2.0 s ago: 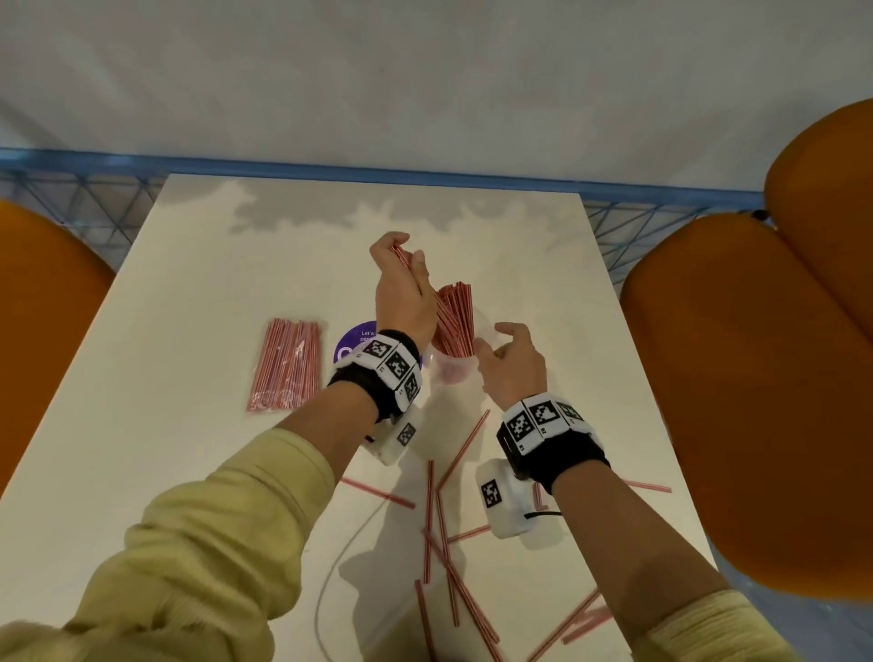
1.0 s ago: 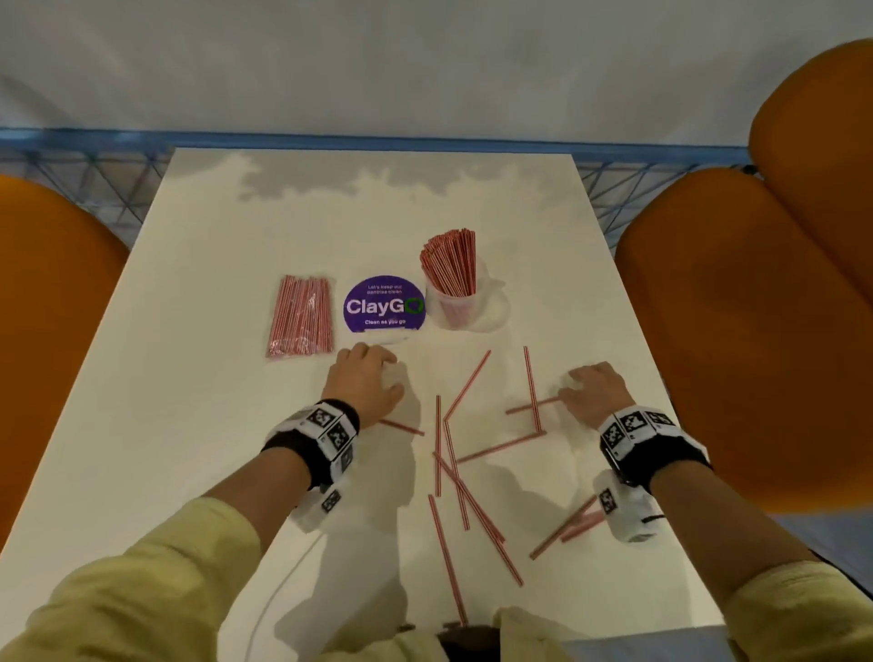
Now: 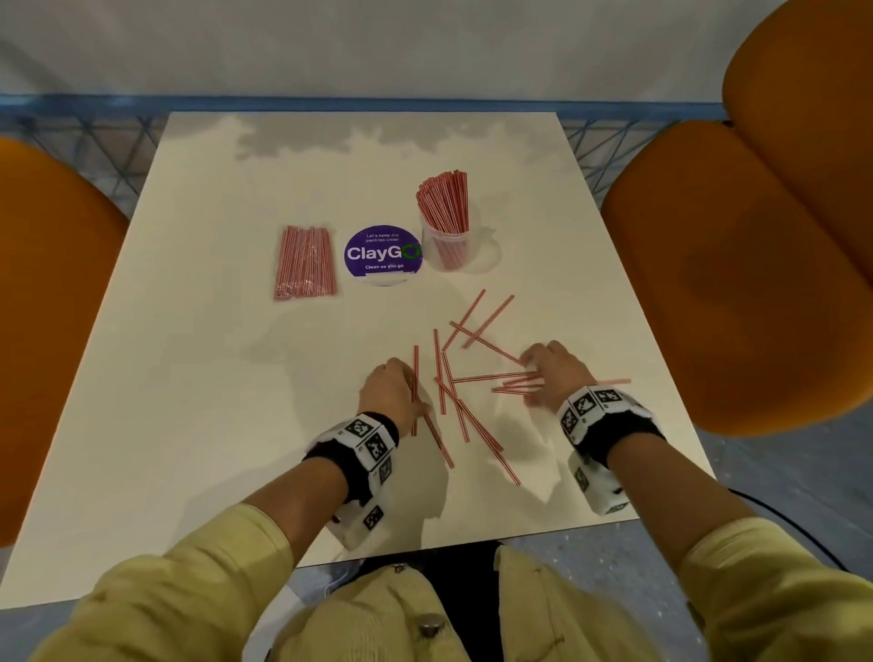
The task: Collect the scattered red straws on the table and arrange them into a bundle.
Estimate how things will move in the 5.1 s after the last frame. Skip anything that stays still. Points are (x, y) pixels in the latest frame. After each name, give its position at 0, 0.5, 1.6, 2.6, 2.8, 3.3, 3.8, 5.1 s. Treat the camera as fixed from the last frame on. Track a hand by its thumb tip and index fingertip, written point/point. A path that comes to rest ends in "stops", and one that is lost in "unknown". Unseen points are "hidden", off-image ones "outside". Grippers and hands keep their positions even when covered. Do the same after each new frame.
bunch of loose red straws: (461, 393) (461, 387) (445, 353) (323, 270) (421, 328) (433, 316) (393, 323) (424, 307)
left hand: (431, 403)/(408, 370) (439, 400)/(397, 374) (437, 349)/(432, 365) (342, 283)/(356, 279) (419, 330)/(432, 344) (441, 341)/(442, 342) (354, 269)/(376, 281) (423, 315)/(418, 315)
right hand: (527, 402)/(523, 362) (507, 416)/(521, 366) (450, 374)/(438, 368) (460, 345)/(458, 363) (452, 313)/(433, 325) (431, 302)/(419, 325) (413, 314)/(407, 346) (479, 318)/(498, 280)

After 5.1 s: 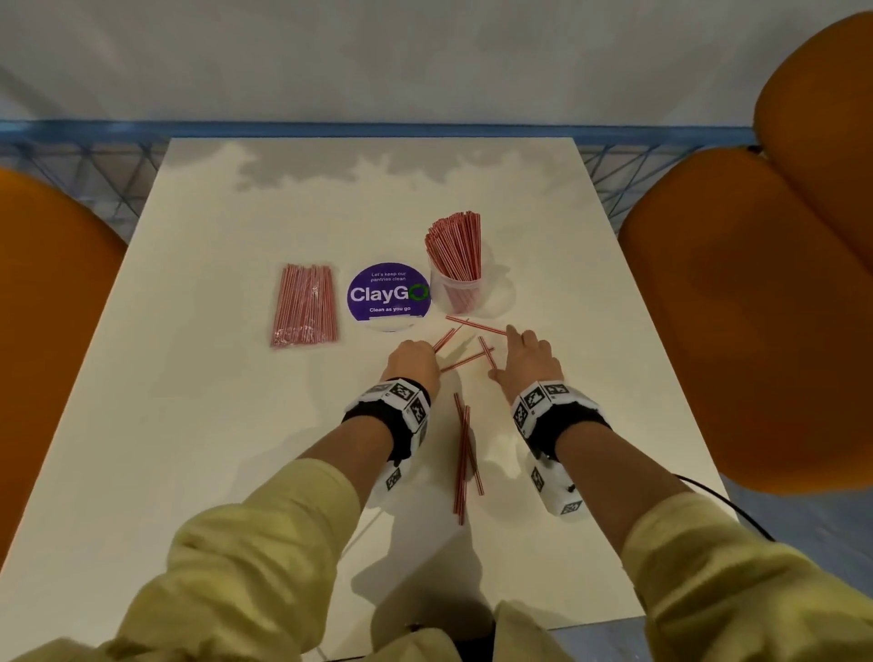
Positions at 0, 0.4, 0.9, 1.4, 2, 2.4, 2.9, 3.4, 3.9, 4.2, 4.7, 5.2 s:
bunch of loose red straws: (431, 352) (412, 380) (392, 400) (396, 397) (396, 411) (395, 413) (405, 407) (398, 404) (386, 384) (378, 360) (396, 337) (411, 327)
left hand: (430, 366)/(425, 363) (404, 393)/(397, 382) (404, 383)/(407, 391) (407, 368)/(419, 392) (399, 375)/(406, 378) (399, 381)/(405, 382) (430, 372)/(425, 400) (403, 358)/(412, 370) (385, 332)/(399, 354) (371, 317)/(386, 332) (409, 319)/(428, 327) (384, 264)/(398, 265)
right hand: (491, 368)/(511, 326) (501, 367)/(512, 359) (486, 433)/(499, 420) (469, 389)/(499, 376) (456, 434)/(476, 428) (463, 429)/(466, 422) (425, 405)/(426, 406) (420, 376)/(418, 370) (414, 367)/(422, 368) (433, 360)/(397, 409) (403, 372)/(394, 383) (411, 345)/(416, 374)

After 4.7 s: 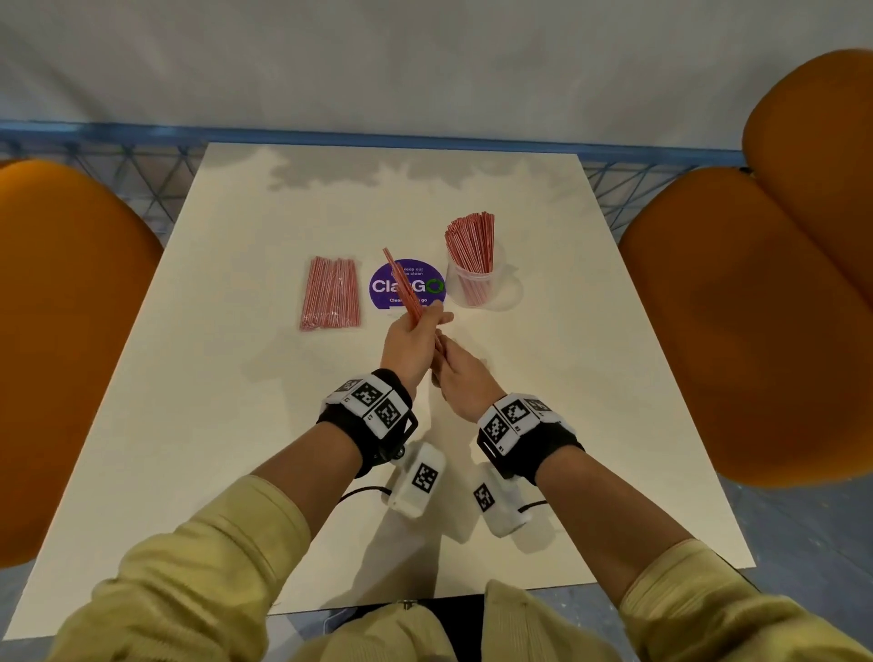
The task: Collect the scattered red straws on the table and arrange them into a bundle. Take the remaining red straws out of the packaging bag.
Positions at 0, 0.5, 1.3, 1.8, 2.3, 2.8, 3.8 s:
bunch of loose red straws: (420, 317) (434, 308) (462, 229) hidden hidden hidden hidden
clear plastic packaging bag: (330, 292) (330, 292) (330, 292) (330, 292) (330, 292) (341, 305) (399, 259)
thick bundle of red straws: (330, 292) (330, 292) (330, 292) (330, 292) (330, 292) (341, 302) (378, 275)
left hand: (433, 300)/(448, 310) (413, 251)/(424, 253) (457, 177)/(452, 185) (474, 221)/(466, 194) (328, 273)/(296, 253) (345, 309)/(331, 326) (359, 266)/(370, 267)
right hand: (425, 348)/(418, 357) (433, 325)/(438, 349) (496, 258)/(515, 255) (496, 256)/(509, 260) (384, 288)/(385, 276) (352, 329)/(346, 326) (490, 266)/(485, 259)

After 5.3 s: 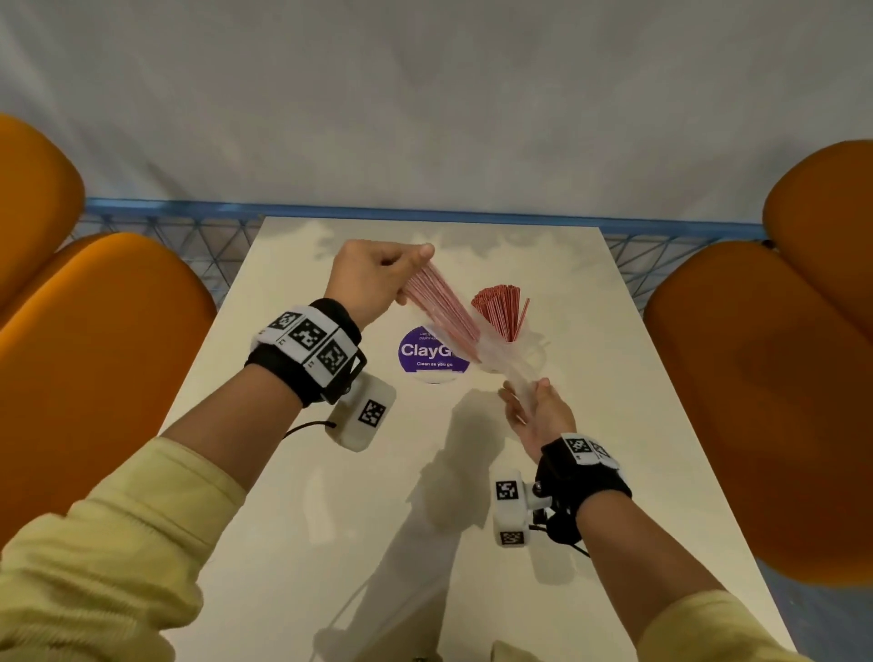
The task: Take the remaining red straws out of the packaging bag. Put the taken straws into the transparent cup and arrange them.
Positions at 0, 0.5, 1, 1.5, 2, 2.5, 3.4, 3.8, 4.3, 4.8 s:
clear plastic packaging bag: (471, 332) (481, 326) (484, 303) (478, 282) (470, 289) (460, 286) (421, 279) (454, 310) (400, 281) (466, 463)
thick bundle of red straws: (442, 306) (471, 332) (492, 350) (502, 346) (488, 363) (490, 368) (468, 357) (468, 378) (524, 380) (533, 390)
left hand: (427, 240)/(425, 254) (480, 240)/(462, 242) (493, 193)/(489, 228) (480, 249)/(454, 230) (466, 246)/(487, 253) (439, 231)/(453, 236) (437, 269)/(443, 287) (460, 285)/(470, 312) (390, 233)/(390, 240) (488, 471)/(443, 414)
right hand: (539, 380)/(518, 378) (536, 380)/(512, 380) (524, 368)/(509, 371) (521, 365)/(508, 361) (504, 360)/(488, 362) (508, 369)/(493, 370) (487, 396)/(462, 353) (444, 380)/(452, 381) (503, 392)/(505, 404) (514, 402)/(524, 421)

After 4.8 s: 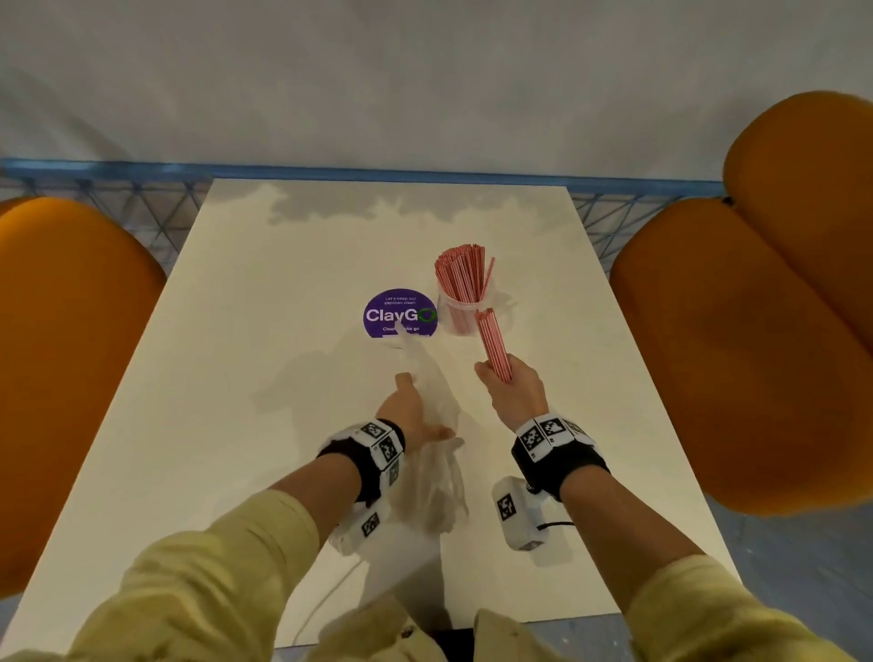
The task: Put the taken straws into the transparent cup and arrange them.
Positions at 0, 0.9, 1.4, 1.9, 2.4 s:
clear plastic packaging bag: (431, 423) (417, 442) stops
thick bundle of red straws: (495, 347) (461, 269) (467, 243) (476, 244) (476, 244)
left hand: (455, 431)/(410, 379) (448, 249)/(446, 246) (455, 226)/(445, 230) (463, 274)/(446, 230) (486, 271)/(480, 239)
right hand: (479, 362)/(489, 380) (445, 315)/(448, 302) (481, 293)/(507, 270) (475, 296)/(489, 271) (473, 299)/(485, 273)

